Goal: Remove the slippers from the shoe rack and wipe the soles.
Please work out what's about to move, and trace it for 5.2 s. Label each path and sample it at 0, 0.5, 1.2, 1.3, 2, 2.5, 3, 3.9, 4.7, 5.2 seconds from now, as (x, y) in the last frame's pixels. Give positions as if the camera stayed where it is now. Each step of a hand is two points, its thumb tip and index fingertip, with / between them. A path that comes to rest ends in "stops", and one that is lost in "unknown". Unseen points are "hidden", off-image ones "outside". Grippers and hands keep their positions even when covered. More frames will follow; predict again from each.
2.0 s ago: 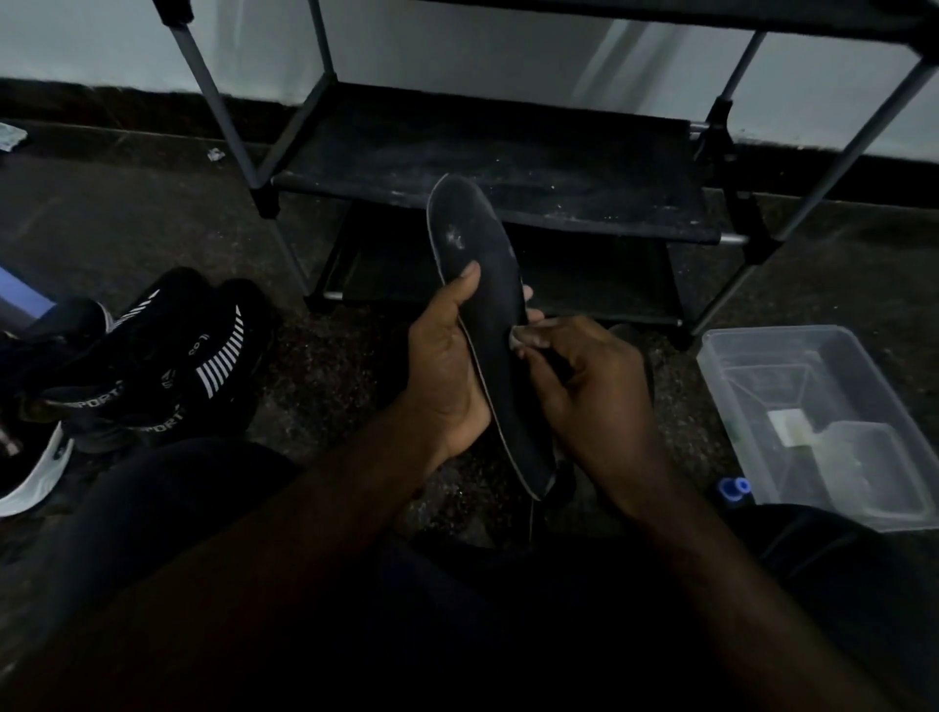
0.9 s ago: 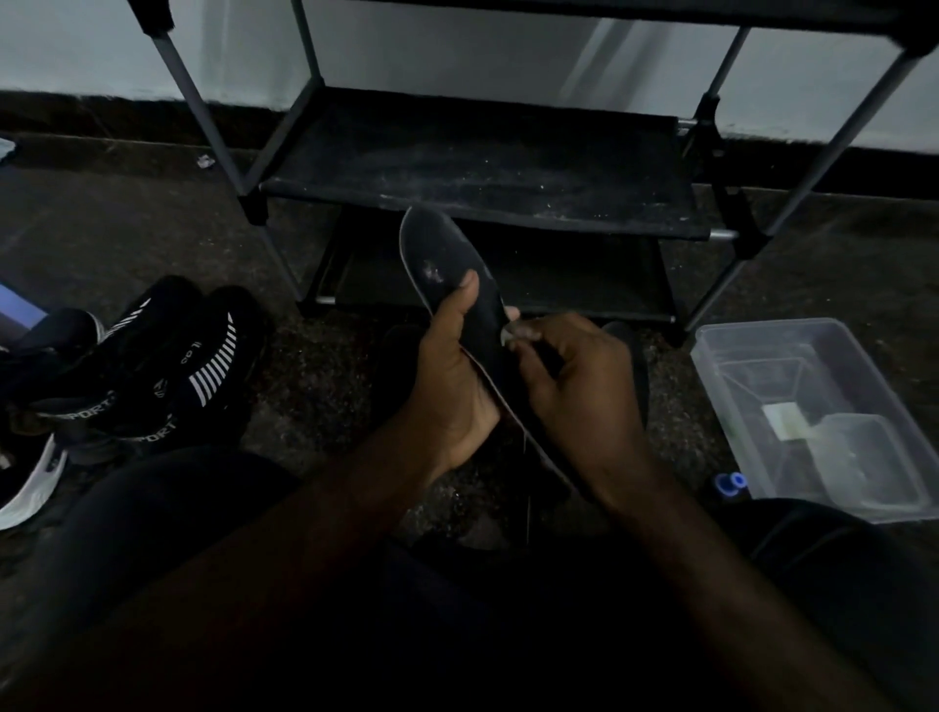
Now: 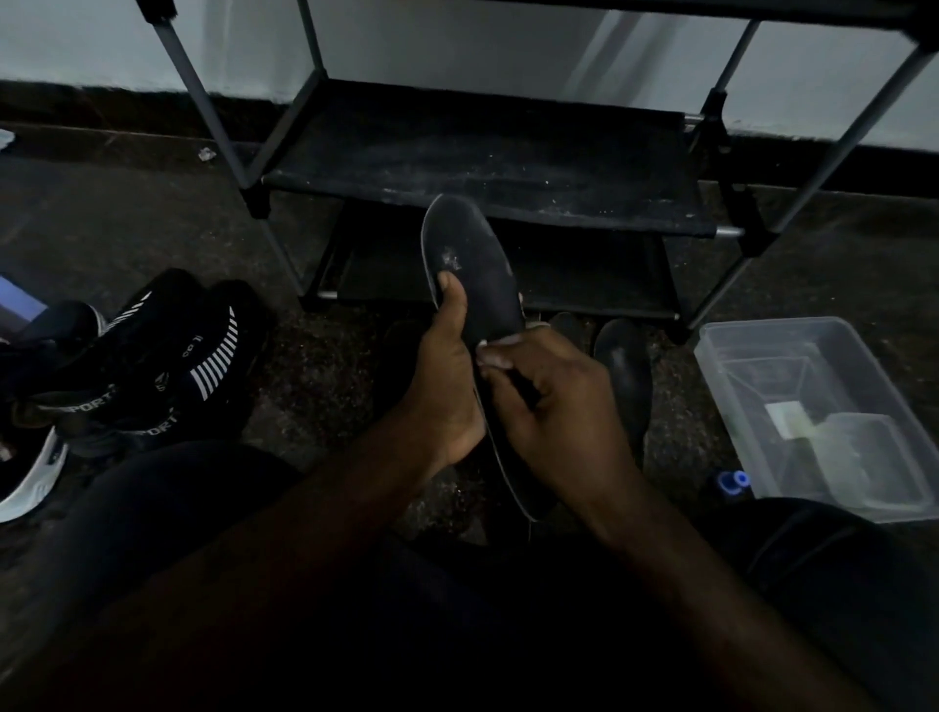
black shoe insole: (491, 352) (506, 346) (502, 352) (507, 354) (514, 357) (510, 361) (512, 353) (503, 358) (514, 355) (492, 350)
crumpled white wipe: (487, 352) (525, 328) (512, 334) (518, 332) (532, 327) (498, 348) (530, 323) (492, 350) (514, 337) (571, 314)
left hand: (450, 275)/(524, 307) (466, 273)/(541, 298) (468, 273)/(537, 298) (474, 276)/(545, 305) (475, 288)/(542, 314) (476, 286)/(544, 321) (476, 286)/(541, 311) (473, 286)/(541, 320) (476, 289)/(540, 306) (456, 259)/(529, 300)
right hand: (497, 366)/(483, 354) (531, 337)/(520, 328) (520, 345)/(508, 333) (527, 340)/(515, 330) (537, 333)/(527, 327) (504, 359)/(491, 346) (536, 333)/(528, 326) (499, 363)/(486, 351) (519, 344)/(506, 334) (587, 305)/(577, 283)

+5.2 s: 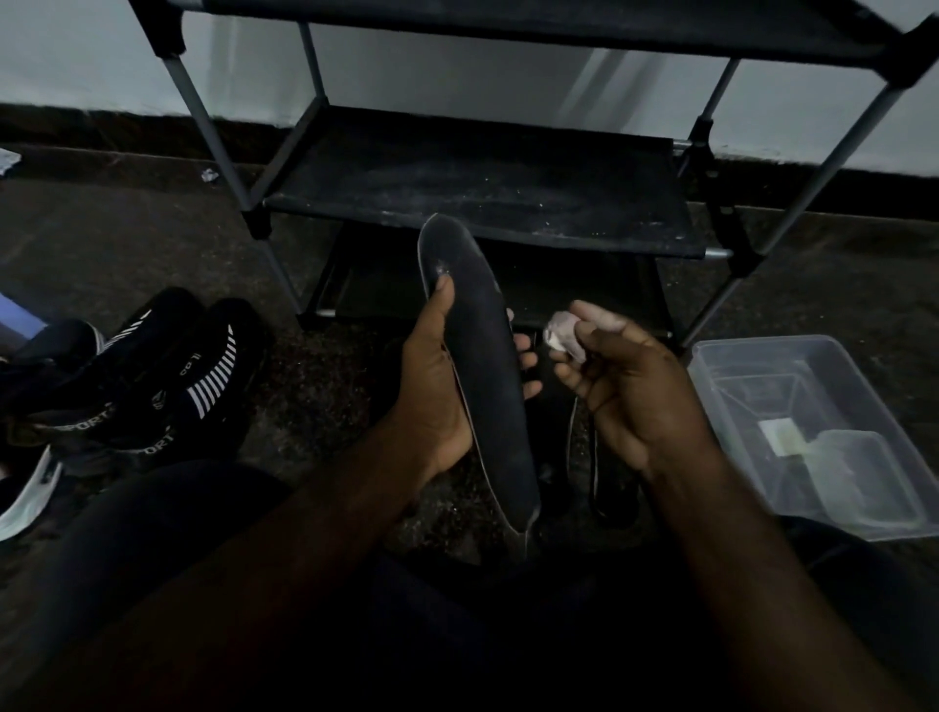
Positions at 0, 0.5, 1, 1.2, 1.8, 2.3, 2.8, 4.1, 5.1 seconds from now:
black shoe insole: (486, 370) (475, 364) (472, 363) (468, 359) (477, 368) (489, 373) (492, 379) (497, 381) (490, 402)
crumpled white wipe: (563, 335) (522, 361) (505, 379) (511, 369) (479, 388) (514, 355) (517, 349) (511, 349) (474, 364)
left hand: (450, 282)/(522, 322) (434, 274)/(516, 316) (429, 275)/(515, 318) (423, 275)/(508, 312) (438, 281)/(522, 324) (436, 278)/(531, 332) (448, 282)/(542, 315) (438, 286)/(534, 329) (438, 293)/(516, 332)
right hand: (578, 326)/(568, 305) (516, 363)/(513, 333) (496, 388)/(486, 371) (500, 380)/(494, 366) (474, 397)/(462, 385) (517, 355)/(507, 354) (509, 369)/(512, 321) (525, 370)/(502, 345) (479, 389)/(456, 364)

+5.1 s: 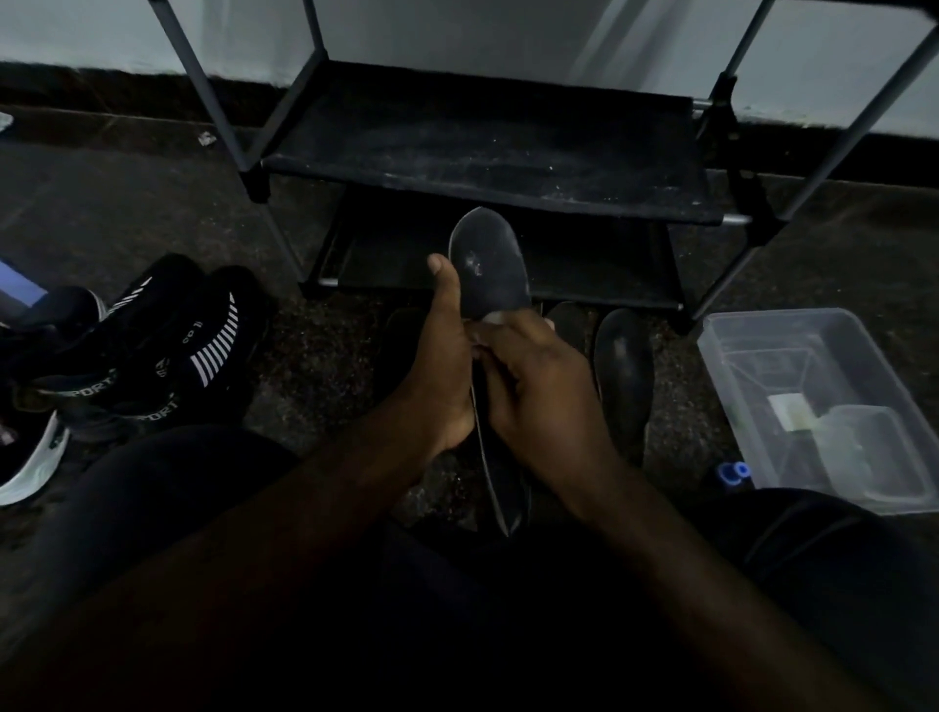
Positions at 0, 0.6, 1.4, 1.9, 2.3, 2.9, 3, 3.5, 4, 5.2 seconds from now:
black shoe insole: (496, 370) (504, 361) (497, 365) (512, 356) (514, 350) (488, 348) (491, 353) (497, 358) (514, 357) (515, 353)
crumpled white wipe: (480, 330) (512, 319) (486, 336) (533, 304) (552, 298) (525, 321) (493, 338) (491, 329) (531, 310) (536, 305)
left hand: (443, 256)/(523, 299) (464, 258)/(538, 296) (461, 272)/(525, 305) (468, 274)/(532, 299) (461, 270)/(527, 290) (457, 242)/(524, 286) (461, 246)/(537, 291) (442, 245)/(535, 290) (447, 249)/(536, 286) (481, 272)/(536, 290)
right hand: (484, 356)/(461, 330) (520, 335)/(503, 316) (494, 347)/(480, 336) (537, 310)/(533, 308) (555, 298)/(549, 289) (511, 323)/(507, 299) (484, 345)/(476, 316) (492, 335)/(478, 318) (531, 311)/(529, 307) (545, 318)/(533, 307)

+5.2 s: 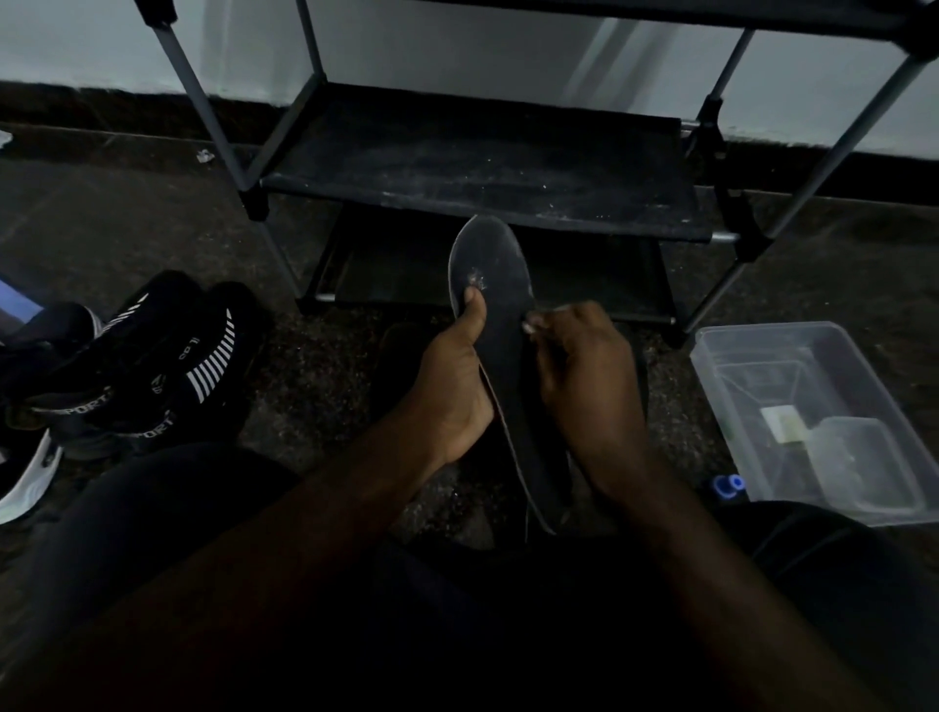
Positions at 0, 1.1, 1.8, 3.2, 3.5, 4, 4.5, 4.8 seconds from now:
black shoe insole: (511, 370) (519, 376) (523, 377) (486, 389) (501, 400) (499, 405) (486, 384) (495, 402)
crumpled white wipe: (531, 323) (539, 320) (550, 317) (531, 325) (529, 340) (522, 343) (519, 347) (500, 345)
left hand: (477, 291)/(531, 308) (484, 300)/(536, 312) (491, 306)/(546, 317) (477, 282)/(522, 286) (462, 272)/(515, 291) (453, 270)/(498, 297) (465, 268)/(522, 293) (461, 274)/(528, 300)
right hand: (540, 335)/(528, 325) (544, 330)/(535, 316) (548, 316)/(544, 310) (530, 323)/(525, 297) (516, 346)/(520, 318) (515, 351)/(522, 331) (518, 347)/(518, 337) (501, 351)/(493, 343)

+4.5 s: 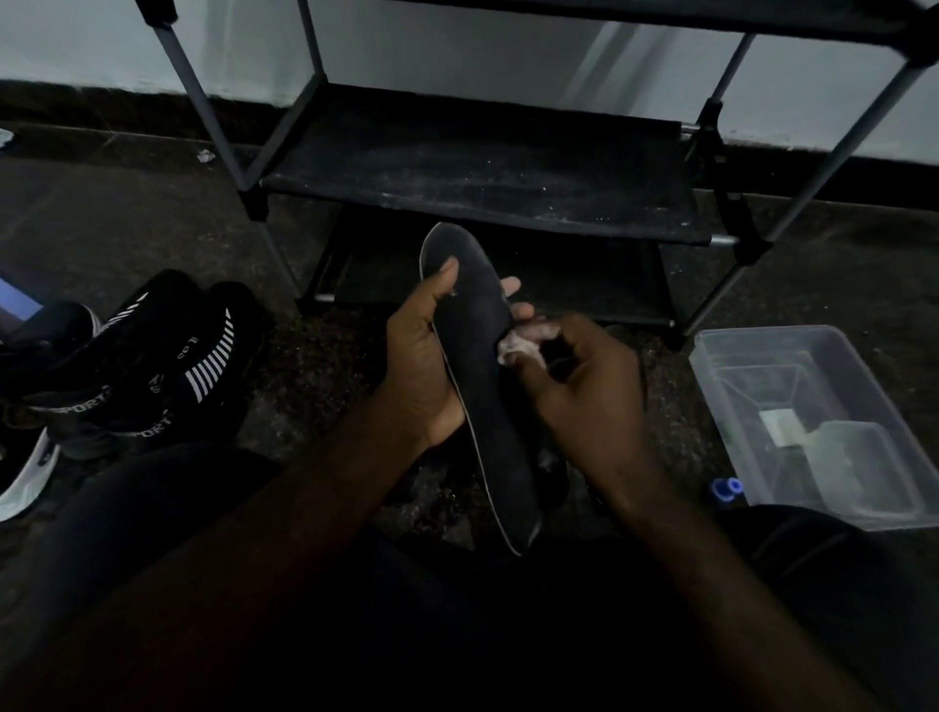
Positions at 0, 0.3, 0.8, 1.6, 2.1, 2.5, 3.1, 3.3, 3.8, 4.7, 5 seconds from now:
black shoe insole: (484, 385) (493, 404) (503, 400) (491, 411) (502, 426) (508, 441) (500, 450) (508, 459) (499, 455) (504, 442) (495, 426)
crumpled white wipe: (518, 348) (499, 346) (510, 326) (480, 345) (502, 317) (530, 309) (504, 336) (556, 312) (523, 334) (565, 305) (516, 339)
left hand: (463, 269)/(521, 294) (460, 275)/(527, 301) (439, 280)/(528, 298) (460, 270)/(525, 300) (482, 294)/(540, 317) (495, 308)/(548, 323) (482, 308)/(543, 333) (511, 314)/(573, 355) (503, 310)/(564, 339) (509, 303)/(564, 357) (477, 289)/(542, 333)
right hand: (516, 348)/(516, 338) (500, 352)/(491, 344) (516, 329)/(504, 321) (482, 348)/(468, 338) (509, 325)/(499, 313) (536, 313)/(531, 302) (504, 336)/(494, 328) (557, 311)/(556, 309) (522, 330)/(515, 325) (567, 306)/(562, 299) (510, 340)/(503, 328)

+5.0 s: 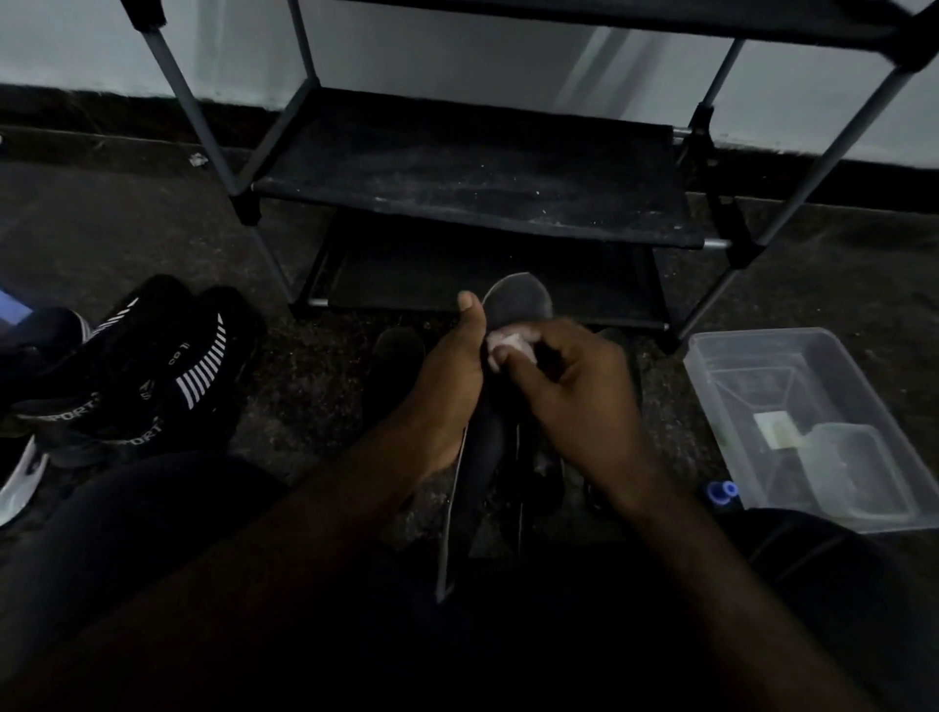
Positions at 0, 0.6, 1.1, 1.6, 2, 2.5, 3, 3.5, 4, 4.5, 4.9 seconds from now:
black shoe insole: (490, 432) (503, 412) (503, 405) (495, 403) (499, 405) (499, 421) (504, 438) (499, 443) (507, 464) (494, 467) (502, 471)
crumpled white wipe: (511, 345) (513, 353) (497, 352) (490, 348) (504, 343) (490, 338) (516, 318) (498, 333) (526, 314) (502, 346) (580, 301)
left hand: (471, 295)/(536, 338) (469, 287)/(524, 317) (463, 296)/(506, 301) (476, 313)/(503, 300) (483, 309)/(519, 308) (481, 303)/(523, 307) (458, 282)/(530, 312) (457, 291)/(531, 312) (477, 297)/(536, 307) (468, 295)/(530, 311) (471, 294)/(541, 321)
right hand: (505, 345)/(497, 334) (514, 352)/(508, 343) (500, 356)/(488, 343) (482, 363)/(477, 329) (490, 352)/(481, 341) (491, 342)/(480, 330) (517, 317)/(513, 320) (502, 339)/(494, 330) (529, 318)/(522, 316) (502, 351)/(491, 343) (577, 302)/(571, 291)

